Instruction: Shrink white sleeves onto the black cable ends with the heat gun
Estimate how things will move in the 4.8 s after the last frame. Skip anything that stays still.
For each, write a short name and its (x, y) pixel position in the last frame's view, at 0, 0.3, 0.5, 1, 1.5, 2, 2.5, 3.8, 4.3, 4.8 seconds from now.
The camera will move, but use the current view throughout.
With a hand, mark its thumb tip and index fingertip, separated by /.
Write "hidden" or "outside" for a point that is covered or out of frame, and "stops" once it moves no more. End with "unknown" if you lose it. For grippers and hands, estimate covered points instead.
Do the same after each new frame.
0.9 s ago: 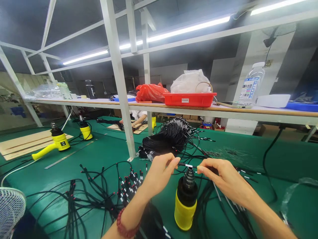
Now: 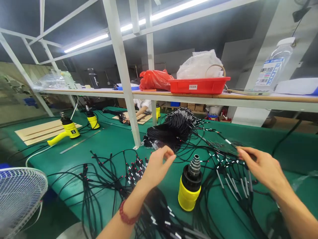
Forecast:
black cable with white sleeve: hidden hidden (172, 213) (186, 186) (201, 160) (196, 154) stops
left hand: (174, 156)/(174, 159) (168, 207)/(172, 202) (169, 214)/(171, 211) (178, 179)/(173, 184) (193, 161)/(184, 165) (186, 148)/(181, 159) (188, 149)/(183, 157) (188, 151)/(186, 155) (186, 148)/(185, 155) (187, 150)/(186, 152)
right hand: (237, 150)/(234, 150) (245, 165)/(248, 163) (240, 163)/(241, 160) (219, 195)/(208, 176) (210, 160)/(217, 173) (202, 153)/(210, 163) (202, 152)/(209, 162) (204, 153)/(203, 161) (203, 155)/(203, 161) (204, 156)/(206, 163)

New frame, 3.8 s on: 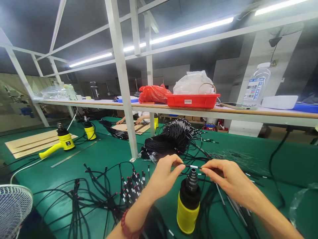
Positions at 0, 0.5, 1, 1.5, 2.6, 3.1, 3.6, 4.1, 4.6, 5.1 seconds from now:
black cable with white sleeve: hidden hidden hidden hidden (187, 194) (193, 170) (194, 168) stops
left hand: (185, 164)/(184, 169) (183, 162)/(182, 169) (185, 164)/(183, 165) (163, 202)/(165, 200) (187, 192)/(184, 199) (183, 170)/(179, 174) (182, 161)/(179, 173) stops

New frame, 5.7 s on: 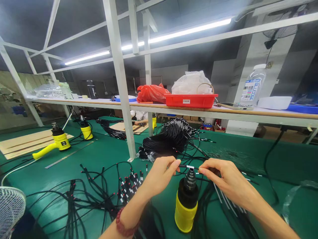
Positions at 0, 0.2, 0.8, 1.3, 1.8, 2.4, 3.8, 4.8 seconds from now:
black cable with white sleeve: hidden hidden hidden hidden hidden (171, 234) (192, 170) (193, 167)
left hand: (180, 160)/(179, 173) (181, 161)/(180, 169) (183, 163)/(182, 167) (183, 160)/(181, 170) (166, 220)/(167, 220) (159, 224)/(161, 230) (181, 168)/(173, 176) (182, 162)/(178, 174)
right hand: (199, 167)/(199, 176) (199, 167)/(199, 175) (200, 167)/(201, 174) (199, 167)/(201, 177) (239, 175)/(244, 175) (237, 176)/(237, 167) (197, 167)/(203, 177) (197, 165)/(204, 173)

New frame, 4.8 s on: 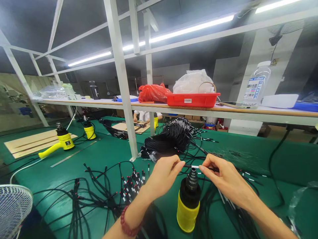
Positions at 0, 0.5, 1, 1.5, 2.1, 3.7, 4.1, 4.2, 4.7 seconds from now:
left hand: (184, 161)/(179, 173) (184, 160)/(183, 171) (184, 163)/(183, 172) (185, 162)/(184, 170) (183, 161)/(183, 167) unknown

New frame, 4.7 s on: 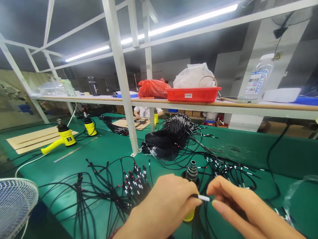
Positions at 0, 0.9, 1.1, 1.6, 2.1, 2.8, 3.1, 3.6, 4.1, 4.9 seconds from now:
black cable with white sleeve: (203, 198) (194, 160) stops
left hand: (199, 200)/(193, 208) (185, 156)/(182, 166) (185, 157)/(182, 164) (185, 158)/(183, 162) (185, 154)/(183, 168) (186, 156)/(185, 165) (185, 154)/(183, 165) (184, 154)/(183, 165) (185, 156)/(184, 160) (185, 158)/(187, 159)
right hand: (214, 204)/(211, 203) (200, 159)/(205, 167) (199, 160)/(205, 167) (198, 160)/(203, 166) (201, 160)/(202, 169) (201, 160)/(202, 169) (203, 161)/(204, 170) (201, 161)/(203, 169) (202, 160)/(203, 168) (202, 160)/(204, 166)

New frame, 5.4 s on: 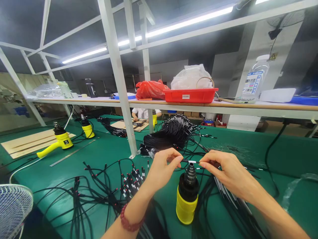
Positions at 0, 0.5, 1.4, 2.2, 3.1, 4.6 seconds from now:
black cable with white sleeve: hidden hidden hidden outside (197, 169) (192, 162)
left hand: (183, 157)/(184, 162) (182, 153)/(181, 167) (167, 235)/(168, 231) outside (184, 168)/(179, 172) (182, 157)/(178, 166)
right hand: (200, 161)/(201, 169) (200, 160)/(201, 170) (232, 180)/(234, 178) (230, 176)/(229, 173) (207, 167)/(216, 180) (197, 160)/(206, 168)

